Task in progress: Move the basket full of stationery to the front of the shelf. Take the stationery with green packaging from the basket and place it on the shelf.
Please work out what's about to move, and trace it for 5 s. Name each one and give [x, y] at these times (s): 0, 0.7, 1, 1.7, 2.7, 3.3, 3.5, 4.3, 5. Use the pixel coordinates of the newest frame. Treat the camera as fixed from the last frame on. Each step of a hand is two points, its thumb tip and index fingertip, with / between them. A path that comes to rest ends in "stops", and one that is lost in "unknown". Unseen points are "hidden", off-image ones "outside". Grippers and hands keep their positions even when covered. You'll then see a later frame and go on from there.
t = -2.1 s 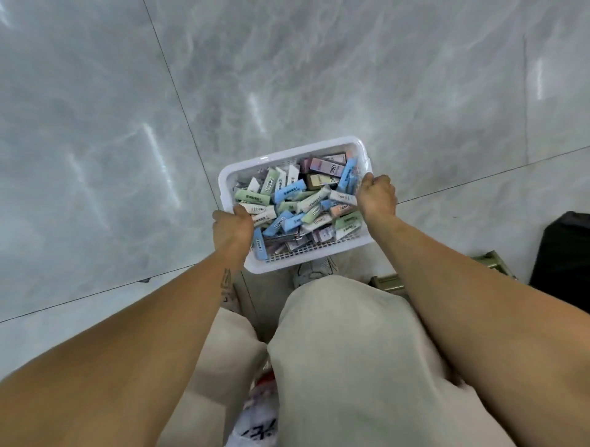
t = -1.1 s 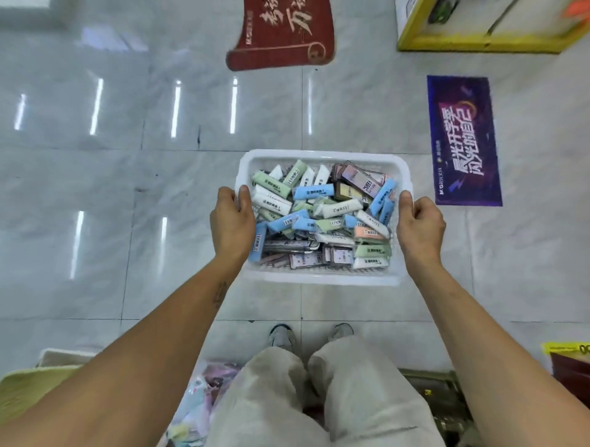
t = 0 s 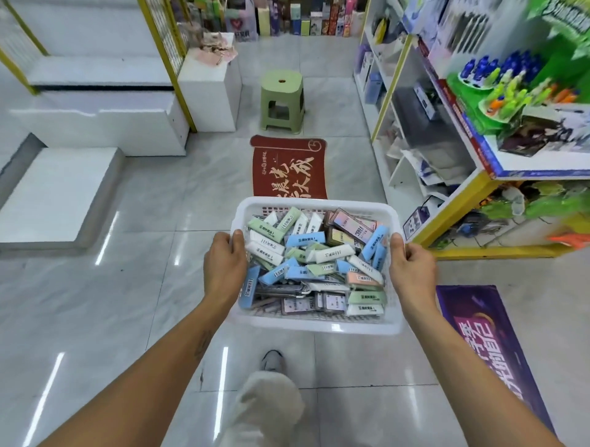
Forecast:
white plastic basket of stationery: [316, 265] [316, 90] [322, 42] [346, 4] [354, 24] [347, 78] [347, 78] [348, 101] [345, 114]
left hand: [236, 230]/[238, 250] [274, 55]/[273, 68] [286, 16]/[286, 28] outside [353, 6]/[348, 10] [351, 58]/[347, 62] [347, 59]/[344, 64] [349, 85]/[349, 87] [338, 104]/[348, 106]
right hand: [398, 233]/[400, 264] [368, 69]/[364, 87] [367, 26]/[363, 40] outside/[375, 4] [373, 27]/[364, 32] [360, 82]/[354, 88] [359, 81]/[354, 90] [358, 108]/[354, 112] [343, 117]/[349, 118]

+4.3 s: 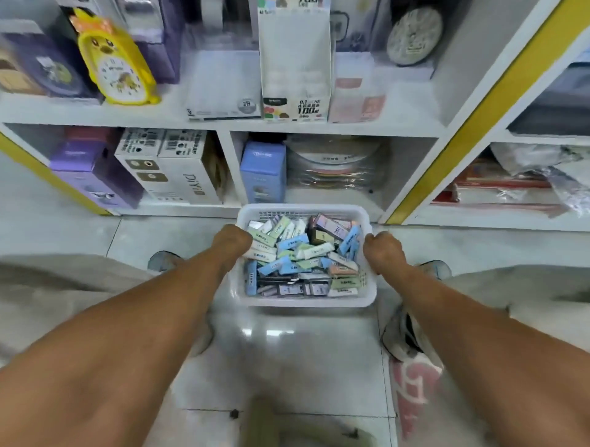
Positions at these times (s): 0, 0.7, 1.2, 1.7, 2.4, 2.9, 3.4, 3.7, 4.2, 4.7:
white plastic basket of stationery: [303, 255] [302, 268] stops
bunch of green and white erasers: hidden hidden hidden hidden hidden hidden hidden [303, 263] [287, 248] [281, 159]
dark pencil lead case with lilac label: hidden hidden hidden hidden hidden hidden hidden hidden [313, 236] [331, 129]
left hand: [247, 241]/[241, 241] [266, 283]/[275, 256] [270, 285]/[282, 266] [268, 279]/[277, 265] [296, 277]/[315, 263] [304, 287]/[313, 263] [300, 279]/[310, 265] [290, 278]/[295, 265] [296, 259]/[301, 244] [308, 178]/[313, 153]
right hand: [371, 236]/[370, 248] [328, 280]/[328, 262] [324, 288]/[323, 266] [330, 286]/[330, 273] [329, 287]/[329, 262] [332, 292]/[326, 261] [330, 288]/[329, 263] [330, 280]/[331, 256] [318, 236]/[321, 228] [343, 117]/[353, 89]

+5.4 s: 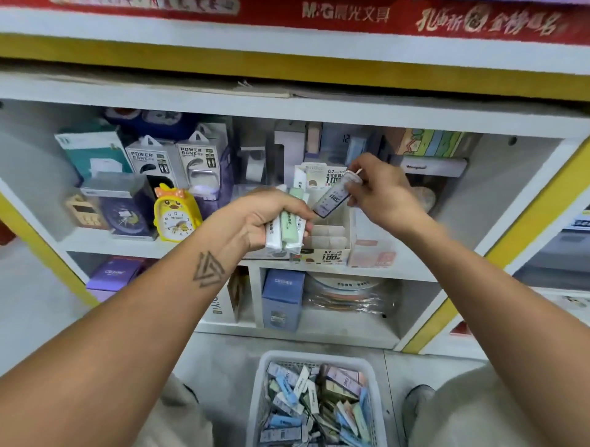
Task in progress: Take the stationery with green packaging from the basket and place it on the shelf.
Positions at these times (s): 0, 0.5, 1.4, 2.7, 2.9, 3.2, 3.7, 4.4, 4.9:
bunch of green and white erasers: [287, 221] [283, 222] [239, 219] [197, 223] [203, 224] [208, 226] [189, 221] [183, 226] [184, 229]
dark pencil lead case with lilac label: [335, 195] [339, 200] [333, 211] stops
white wrapped eraser: hidden hidden [300, 201] hidden hidden hidden [225, 240] stops
white wrapped eraser: hidden hidden hidden hidden hidden [221, 226] [231, 210] [229, 211] [236, 219]
green wrapped eraser: [290, 221] [286, 225] [246, 221] [203, 222] [206, 222] [208, 225] [195, 218] [189, 223] [191, 225]
left hand: [309, 224]/[309, 219] [305, 228]/[305, 218] [260, 221]/[256, 206] [215, 211]/[211, 200] [218, 210]/[217, 199] [223, 211]/[221, 202] [207, 207]/[205, 204] [196, 215]/[194, 211] [199, 218]/[195, 212]
right hand: [349, 180]/[347, 175] [345, 183]/[348, 178] [310, 185]/[311, 180] [229, 233]/[228, 227] [270, 255]/[265, 251] [251, 238]/[247, 243] [241, 216]/[237, 207] [244, 202]/[240, 199] [246, 212]/[249, 210]

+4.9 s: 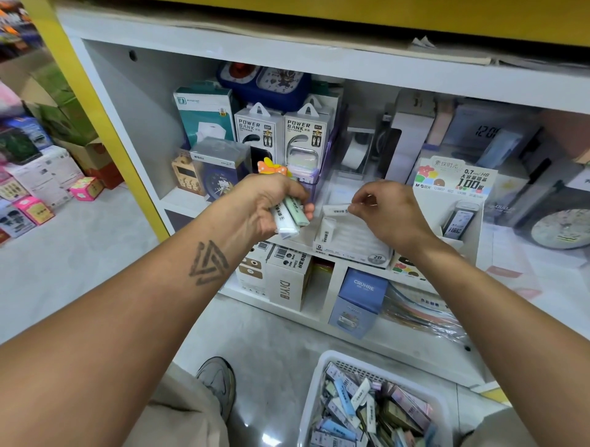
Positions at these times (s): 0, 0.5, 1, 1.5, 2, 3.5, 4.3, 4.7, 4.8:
bunch of green and white erasers: [289, 214] [286, 215] [288, 214] [317, 221] [339, 225] [309, 217] [321, 229] [317, 228] [316, 224]
white wrapped eraser: [337, 210] [334, 215] [333, 222] hidden hidden hidden hidden hidden hidden
green wrapped eraser: [296, 211] [293, 213] [294, 212] [331, 216] [388, 194] [350, 232] [345, 236] [342, 238] [341, 239]
green wrapped eraser: hidden hidden hidden hidden hidden hidden [344, 208] [372, 199] [362, 198]
left hand: [305, 204]/[303, 197] [302, 206]/[301, 199] [303, 205]/[301, 198] [350, 195]/[349, 202] [368, 217]/[366, 213] [337, 209]/[335, 204] [362, 232]/[360, 225] [356, 222]/[354, 210] [354, 211]/[348, 200]
right hand: [351, 205]/[354, 203] [345, 210]/[344, 205] [340, 217]/[339, 216] [328, 208]/[337, 192] [381, 212]/[378, 181] [363, 226]/[355, 227] [353, 196]/[352, 204] [382, 193]/[386, 187] [377, 202]/[381, 194]

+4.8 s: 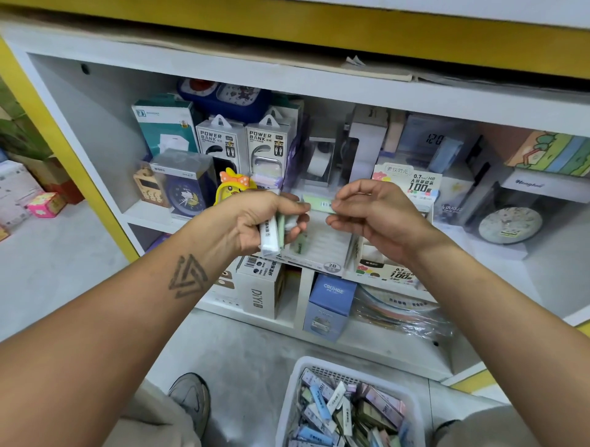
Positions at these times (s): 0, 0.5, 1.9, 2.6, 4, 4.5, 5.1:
bunch of green and white erasers: [276, 230] [278, 229] [285, 231] [261, 227] [281, 226] [279, 222] [266, 226]
green wrapped eraser: [319, 204] [318, 215] hidden [306, 235] stops
white wrapped eraser: hidden hidden [305, 216] [312, 198] hidden hidden [291, 223]
green wrapped eraser: hidden hidden [291, 233] [268, 226] [292, 222] [321, 197] [315, 221]
green wrapped eraser: hidden hidden hidden hidden hidden [285, 212] [272, 216]
white wrapped eraser: hidden hidden [276, 234] [257, 229] [275, 229] [275, 225] [263, 231]
left hand: [310, 216]/[305, 206] [304, 211]/[297, 203] [304, 227]/[315, 214] [276, 215]/[280, 209] [297, 196]/[296, 194] [289, 194]/[293, 192] [279, 200]/[282, 199]
right hand: [333, 207]/[336, 199] [324, 220]/[321, 217] [306, 206]/[305, 212] [322, 195]/[316, 191] [284, 217]/[301, 209] [331, 198]/[333, 196] [321, 220]/[319, 209]

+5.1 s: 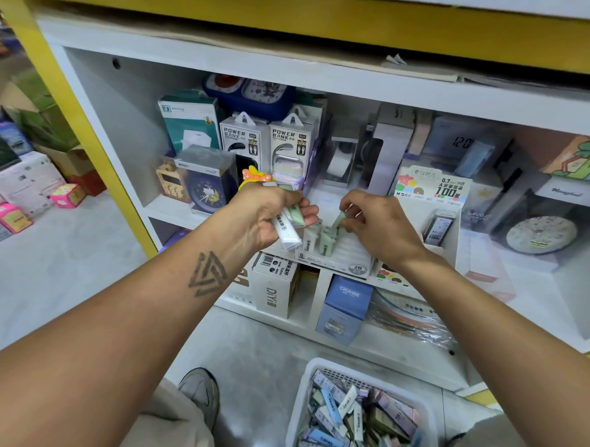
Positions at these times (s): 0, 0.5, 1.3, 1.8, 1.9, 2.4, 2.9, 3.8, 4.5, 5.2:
bunch of green and white erasers: [289, 226] [294, 225] [293, 221] [285, 228] [284, 228] [285, 228] [286, 229] [296, 222] [284, 221] [276, 217]
green wrapped eraser: [296, 216] [301, 216] [350, 186] [343, 206] [338, 207] [338, 219] [333, 225] hidden [332, 221] [332, 221]
white wrapped eraser: [286, 230] [289, 229] [294, 224] [285, 229] [284, 230] [285, 230] [286, 232] [300, 226] [337, 198] [326, 210]
left hand: [303, 201]/[306, 199] [307, 200]/[312, 197] [307, 189]/[308, 190] [301, 194]/[302, 196] [300, 195]/[300, 199] [295, 200]/[299, 200] [297, 204]/[302, 204] [287, 185]/[295, 181] [290, 202]/[295, 197] [282, 199]/[288, 201]
right hand: [344, 222]/[342, 211] [344, 222]/[323, 215] [361, 200]/[361, 192] [358, 200]/[351, 190] [355, 202]/[350, 188] [351, 211]/[345, 209] [342, 213]/[340, 218] [309, 226]/[312, 225] [352, 197]/[346, 186] [337, 201]/[335, 192]

